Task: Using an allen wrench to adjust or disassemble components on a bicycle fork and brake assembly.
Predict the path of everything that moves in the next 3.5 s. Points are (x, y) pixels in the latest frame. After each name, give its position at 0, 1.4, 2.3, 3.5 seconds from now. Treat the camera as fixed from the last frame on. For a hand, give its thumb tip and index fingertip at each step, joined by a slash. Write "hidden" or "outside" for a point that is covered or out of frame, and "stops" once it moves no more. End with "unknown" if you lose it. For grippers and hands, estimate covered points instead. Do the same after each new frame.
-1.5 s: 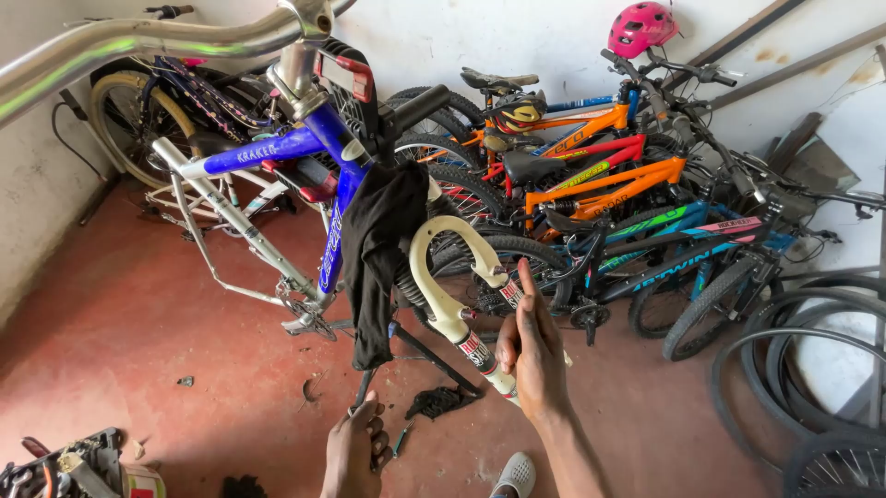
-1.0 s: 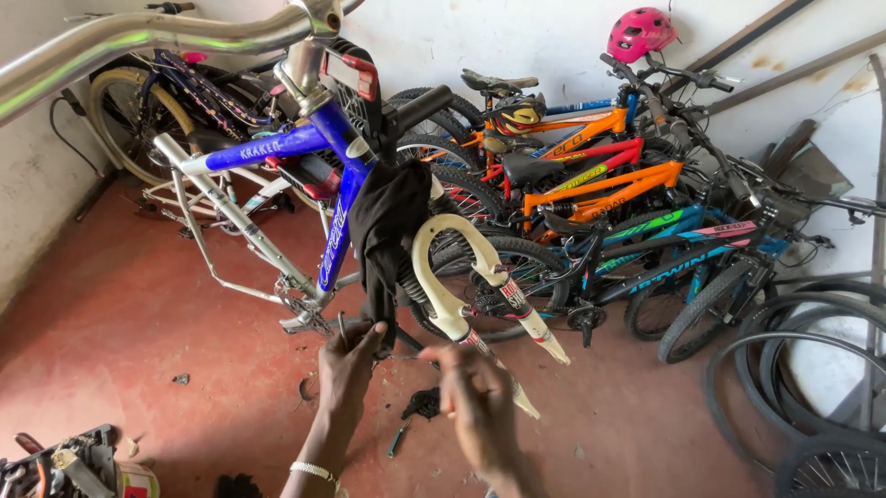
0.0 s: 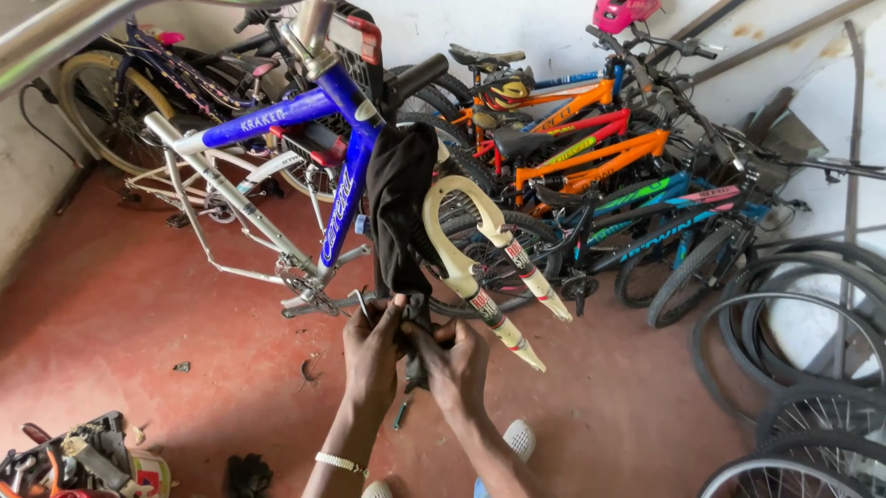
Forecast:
allen wrench: (364, 307) outside outside outside
left hand: (395, 302)/(397, 309) outside outside outside
right hand: (410, 331)/(432, 350) outside outside outside

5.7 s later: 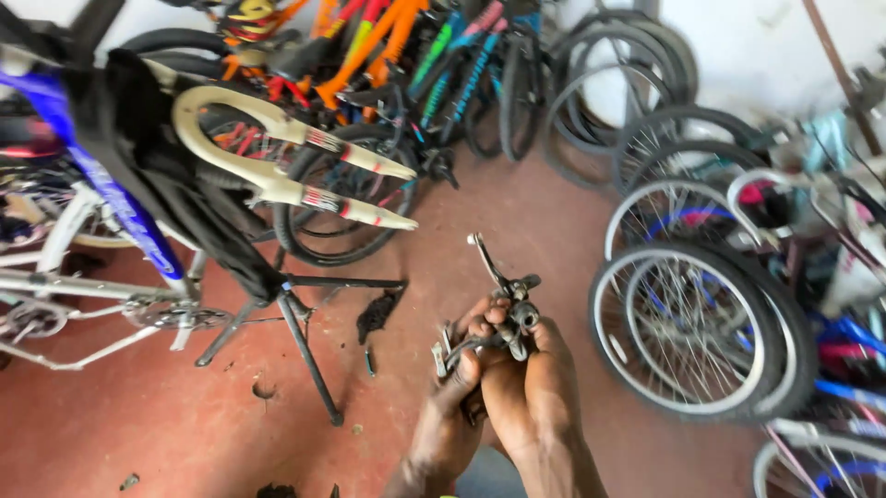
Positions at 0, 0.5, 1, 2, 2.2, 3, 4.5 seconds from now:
allen wrench: hidden hidden hidden (105, 239) (75, 230) (60, 232) (30, 248)
black cloth rag: (159, 173) (159, 173) (159, 173) (140, 192) (141, 178) (142, 167) (151, 175)
dark metal brake arm: (471, 346) (389, 310) (226, 340) (122, 296) (135, 279) (141, 288) (234, 294)
brake arm with grey pivot: (509, 293) (446, 296) (285, 303) (203, 272) (185, 265) hidden hidden
left hand: (482, 443)/(496, 396) (308, 286)/(347, 286) (193, 271)/(243, 286) (138, 236)/(171, 247) (116, 218)/(132, 255) (128, 237)/(135, 235) (36, 223)/(104, 225)
right hand: (524, 318)/(509, 305) (426, 272)/(414, 276) (241, 263)/(241, 255) (108, 228)/(149, 225) (169, 227)/(162, 227) (170, 237)/(199, 232) (219, 289)/(252, 290)

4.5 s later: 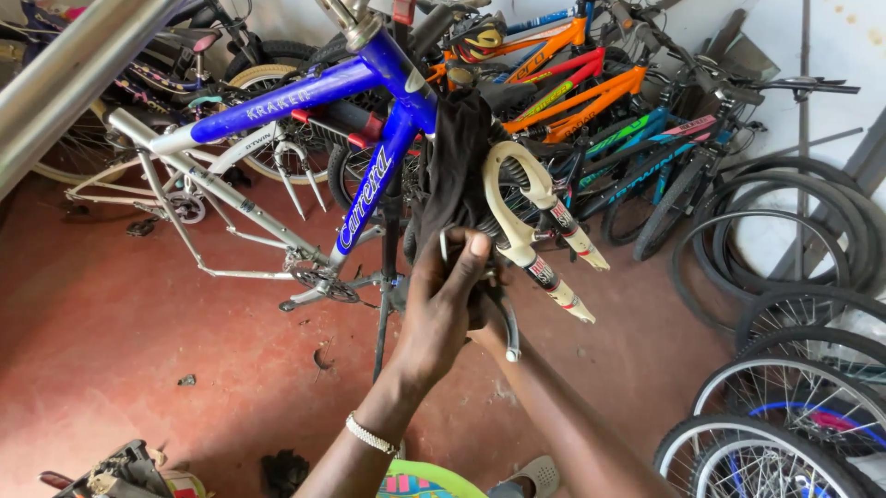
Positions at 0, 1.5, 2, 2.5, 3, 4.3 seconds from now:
allen wrench: (444, 246) hidden (451, 268) (510, 312) (465, 367) (494, 302)
black cloth rag: (457, 187) (452, 212) (451, 192) (450, 208) (445, 213) (452, 194)
dark metal brake arm: (504, 318) (434, 282) (423, 294) (413, 303) (410, 299) (428, 321)
brake arm with grey pivot: hidden (503, 316) (475, 331) (534, 318) (489, 364) (480, 323)
left hand: (474, 237)/(489, 245) (450, 279)/(448, 259) (452, 297)/(452, 257) (426, 285)/(431, 287) (412, 279)/(414, 274) (430, 267)/(437, 283)
right hand: (455, 294)/(463, 300) (487, 264)/(482, 253) (444, 278)/(458, 277) (533, 258)/(522, 272) (486, 319)/(480, 324) (501, 274)/(482, 273)

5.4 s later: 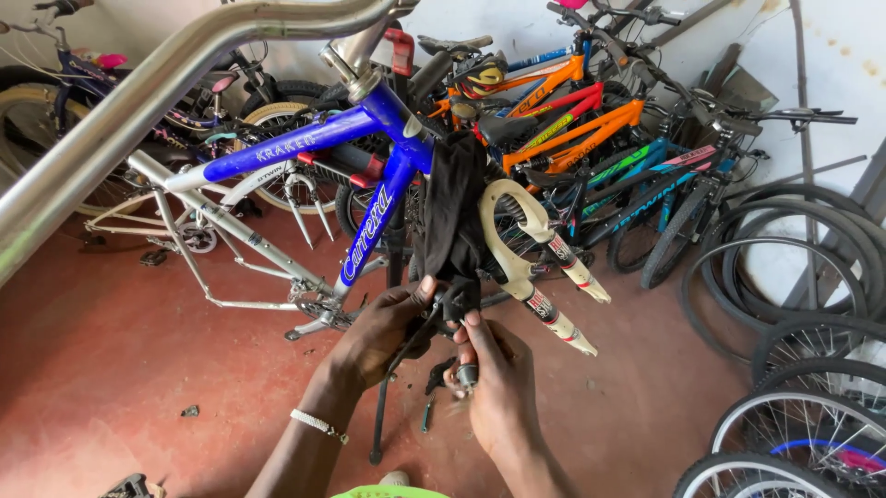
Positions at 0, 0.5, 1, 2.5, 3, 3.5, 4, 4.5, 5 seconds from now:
black cloth rag: (454, 221) (444, 223) (446, 220) (441, 225) (442, 237) (446, 222) (446, 228) (445, 236) (442, 226)
dark metal brake arm: (422, 326) (422, 326) (433, 311) (449, 339) (416, 301) (427, 293) (438, 284) (406, 294) (414, 284)
brake arm with grey pivot: (468, 375) (476, 362) (477, 376) (492, 340) (475, 365) (464, 361) (453, 356) (434, 371) (418, 370)
left hand: (427, 278)/(442, 309) (434, 277)/(450, 316) (441, 300)/(454, 280) (438, 307)/(469, 283) (426, 296)/(422, 267) (427, 298)/(431, 259) (421, 282)/(436, 259) (394, 263)/(421, 263) (395, 254)/(424, 256)
right hand: (474, 318)/(455, 333) (477, 317)/(463, 327) (485, 327)/(471, 335) (495, 294)/(478, 274) (467, 318)/(452, 303) (454, 320)/(449, 299) (464, 312)/(455, 299) (442, 311)/(422, 315) (435, 306)/(425, 298)

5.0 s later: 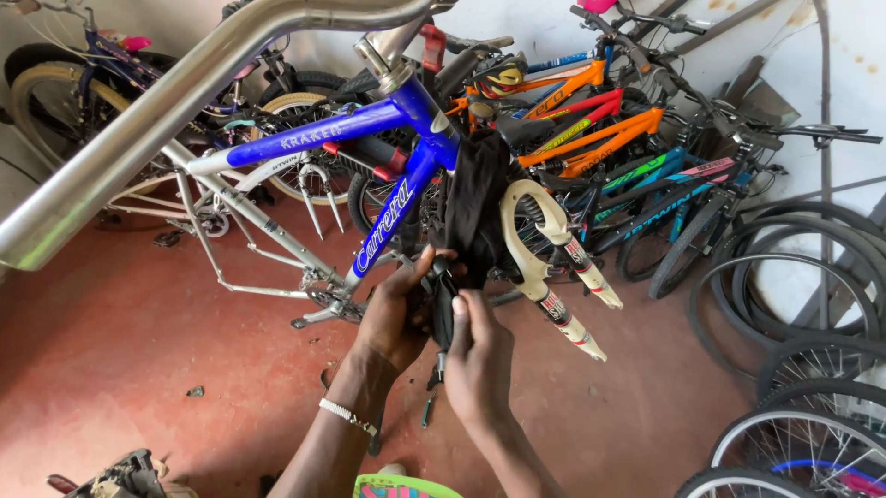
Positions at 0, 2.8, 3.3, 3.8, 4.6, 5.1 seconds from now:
dark metal brake arm: (439, 284) (366, 276) (395, 272) (376, 274) (386, 277) (411, 268)
brake arm with grey pivot: (439, 371) (391, 349) (412, 349) (412, 353) hidden hidden
right hand: (459, 307)/(450, 299) (396, 301)/(380, 303) (417, 305)/(398, 320) (410, 310)/(392, 302) (442, 316)/(441, 310) (452, 337)/(437, 327)

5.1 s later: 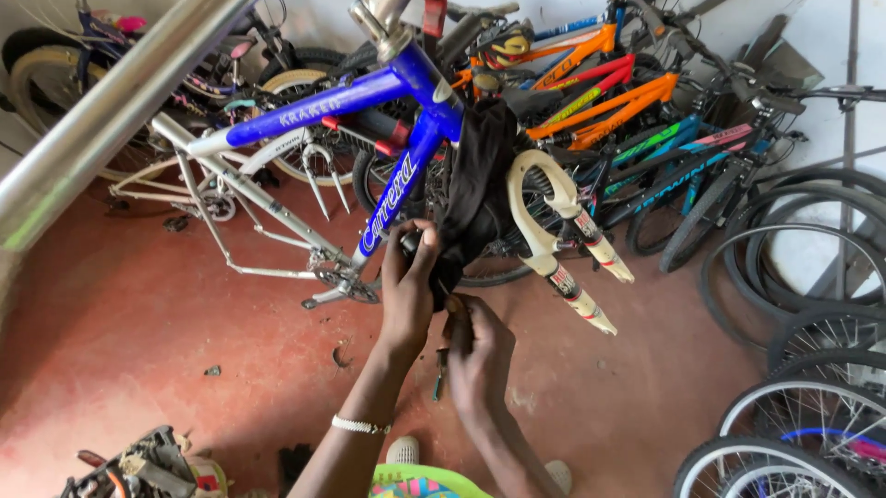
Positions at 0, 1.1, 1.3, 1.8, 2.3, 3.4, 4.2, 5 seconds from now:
allen wrench: hidden hidden hidden (461, 351) hidden (480, 367) (509, 407) (501, 398)
dark metal brake arm: (411, 245) (428, 253) (432, 257) (414, 259) (446, 264) (465, 242) (474, 301) (480, 289)
brake arm with grey pivot: hidden hidden hidden (482, 340) hidden (510, 353) (530, 389) (534, 384)
left hand: (429, 236)/(433, 230) (395, 240)/(435, 225) (402, 244)/(441, 239) (363, 237)/(413, 239) (419, 244)/(475, 254) (481, 330)/(488, 234) (456, 265)/(451, 228) (411, 231)/(472, 224)
right hand: (455, 314)/(440, 304) (430, 278)/(440, 257) (429, 277)/(432, 283) (487, 286)/(482, 290) (454, 281)/(459, 261) (494, 293)/(487, 303) (517, 331)/(491, 334) (516, 328)/(494, 318)

